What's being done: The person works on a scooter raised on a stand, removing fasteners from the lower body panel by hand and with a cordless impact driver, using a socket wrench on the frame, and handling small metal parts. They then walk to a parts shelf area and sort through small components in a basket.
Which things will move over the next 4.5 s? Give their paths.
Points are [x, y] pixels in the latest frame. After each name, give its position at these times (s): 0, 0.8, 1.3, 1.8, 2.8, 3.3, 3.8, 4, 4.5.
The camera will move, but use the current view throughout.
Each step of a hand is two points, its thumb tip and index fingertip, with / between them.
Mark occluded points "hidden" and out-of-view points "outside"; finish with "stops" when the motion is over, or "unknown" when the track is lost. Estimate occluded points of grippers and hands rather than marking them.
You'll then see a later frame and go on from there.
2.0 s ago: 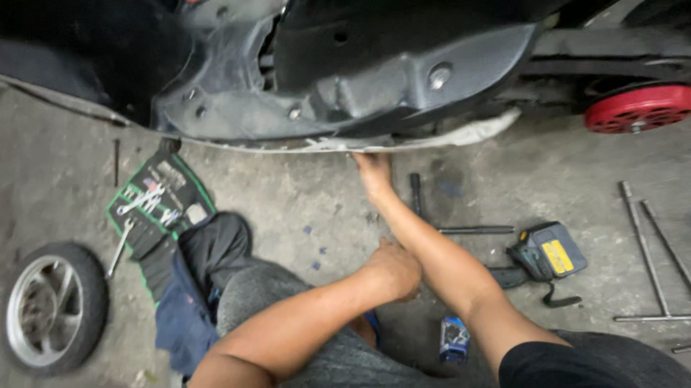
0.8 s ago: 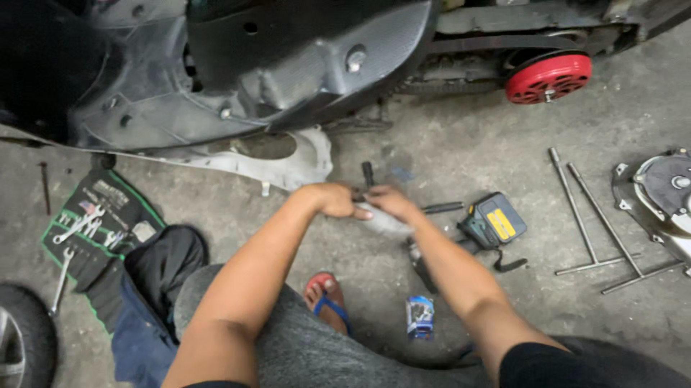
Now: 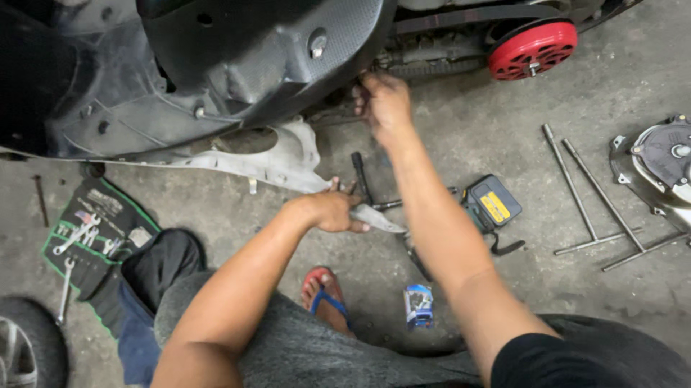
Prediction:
white plastic side fairing panel: [269, 169] [266, 162] [261, 156] [265, 172] [264, 157] [266, 151] [265, 157] stops
black ratchet wrench with socket extension: [380, 206] [384, 165] [380, 164] [399, 159] [375, 159] [377, 151] [379, 159] stops
left hand: [367, 233]/[362, 197] [360, 183]/[350, 171] [347, 149]/[335, 141] [354, 184]/[348, 174] [361, 103]/[365, 110] [369, 96]/[364, 105] [369, 94]/[372, 103] [370, 90]/[368, 102] [367, 85]/[364, 80]
right hand: [362, 75]/[360, 83] [383, 175]/[388, 167] [376, 178]/[374, 157] [387, 171]/[387, 150] [356, 167]/[381, 156] [360, 167]/[374, 141] [369, 168]/[379, 138] [361, 167]/[373, 120] [381, 162]/[378, 109]

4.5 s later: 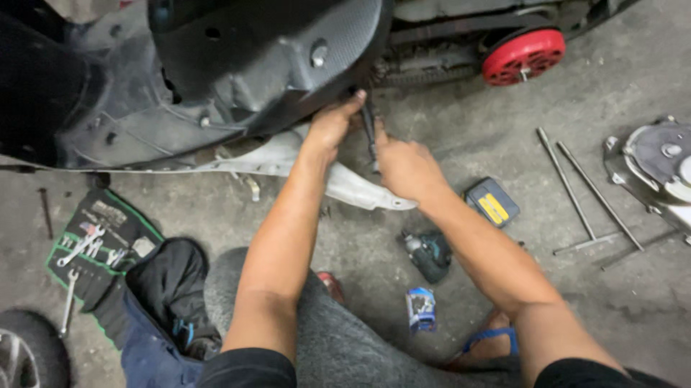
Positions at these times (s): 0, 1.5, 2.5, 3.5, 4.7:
black ratchet wrench with socket extension: [379, 165] [428, 169] [440, 180] stops
left hand: [365, 93]/[363, 88] [361, 77]/[359, 73] [335, 93]/[337, 97] [335, 95]/[337, 98] [348, 116]/[346, 123]
right hand: [381, 167]/[377, 116] [430, 172]/[410, 156] [371, 83]/[366, 79] [375, 87]/[370, 84] [517, 116]/[504, 95]

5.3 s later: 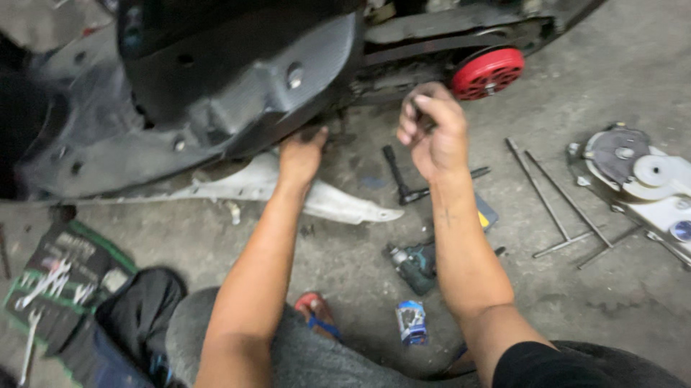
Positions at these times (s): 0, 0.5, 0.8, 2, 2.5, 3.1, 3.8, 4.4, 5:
white plastic side fairing panel: [252, 189] [246, 188] [248, 191] [259, 199] [257, 206] [248, 207] [259, 192] [259, 187] [247, 188]
steel flange nut: [423, 122] hidden hidden [426, 172] [428, 164] stops
round finned metal pulley face: [348, 100] [347, 108] [352, 116] hidden hidden [345, 97] [369, 219] [370, 202] [370, 202]
left hand: [324, 128]/[317, 124] [330, 119]/[324, 113] [329, 125]/[326, 119] [315, 127]/[300, 117] [299, 134]/[273, 131] [298, 141]/[291, 130] [342, 162]/[324, 159] [365, 265]/[345, 197] [359, 267]/[353, 201]
right hand: [418, 102]/[415, 102] [345, 105]/[351, 95] [350, 120]/[355, 112] [430, 158]/[437, 154] [362, 140]/[371, 120] [335, 108]/[339, 95] [371, 215]/[370, 202] [365, 134]/[359, 133] [350, 125]/[361, 107]

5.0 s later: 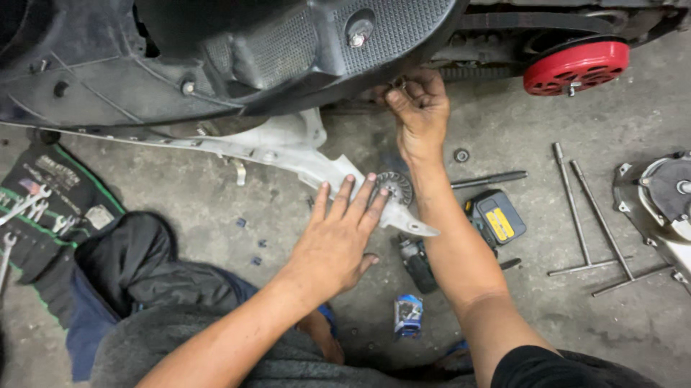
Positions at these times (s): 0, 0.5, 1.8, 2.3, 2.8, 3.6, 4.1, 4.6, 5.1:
right hand: [391, 96]/[407, 77] [399, 86]/[407, 69] [387, 70]/[394, 63] [401, 68]/[377, 80] [395, 67]/[378, 72] [384, 75]/[388, 77] [392, 66]/[371, 74] [401, 66]/[390, 79] [378, 69]/[367, 74]

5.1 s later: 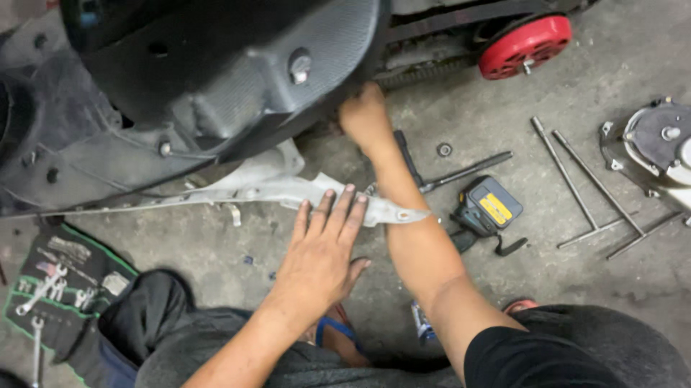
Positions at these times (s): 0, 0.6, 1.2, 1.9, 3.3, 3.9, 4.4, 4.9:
white plastic side fairing panel: [254, 190] [263, 189] [263, 190] [269, 188] [271, 203] [271, 198] [273, 198] [269, 192]
silver hex nut: hidden hidden hidden hidden hidden hidden [368, 116] [443, 98]
left hand: [366, 265]/[360, 196] [362, 266]/[354, 197] [362, 264]/[353, 195] [365, 262]/[347, 193] [378, 286]/[349, 229] [377, 284]/[349, 225] [375, 283]/[350, 220] [372, 273]/[348, 209]
right hand: [342, 88]/[334, 95] [337, 88]/[322, 94] [327, 100]/[333, 102] [329, 90]/[333, 96] [320, 109]/[325, 118] [345, 108]/[339, 117] [387, 96]/[355, 87] [439, 112]/[434, 58]

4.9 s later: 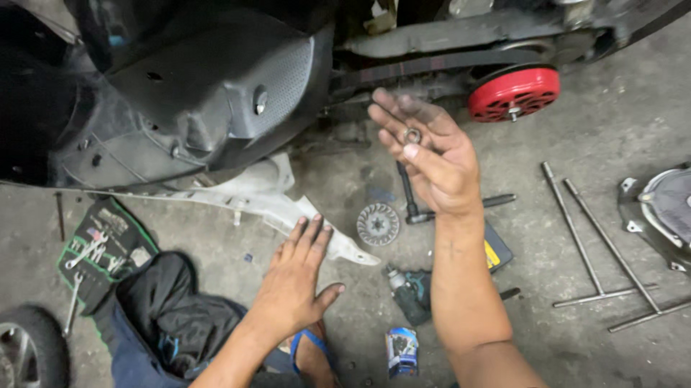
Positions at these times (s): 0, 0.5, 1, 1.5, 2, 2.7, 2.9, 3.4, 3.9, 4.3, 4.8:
silver hex nut: [411, 137] [414, 144] [444, 146] [432, 151] [461, 136] [435, 153] [436, 152] [443, 149] [444, 150] [451, 146] [451, 145]
left hand: [339, 292]/[325, 227] [338, 283]/[321, 217] stops
right hand: [406, 150]/[405, 99] [402, 158]/[423, 87] [419, 157]/[478, 79] [407, 163]/[443, 105] [453, 151]/[460, 95] [423, 170]/[466, 127] [425, 170]/[470, 129] [428, 168]/[473, 131] [429, 170]/[475, 132] [436, 167]/[481, 131] [437, 165]/[484, 130]

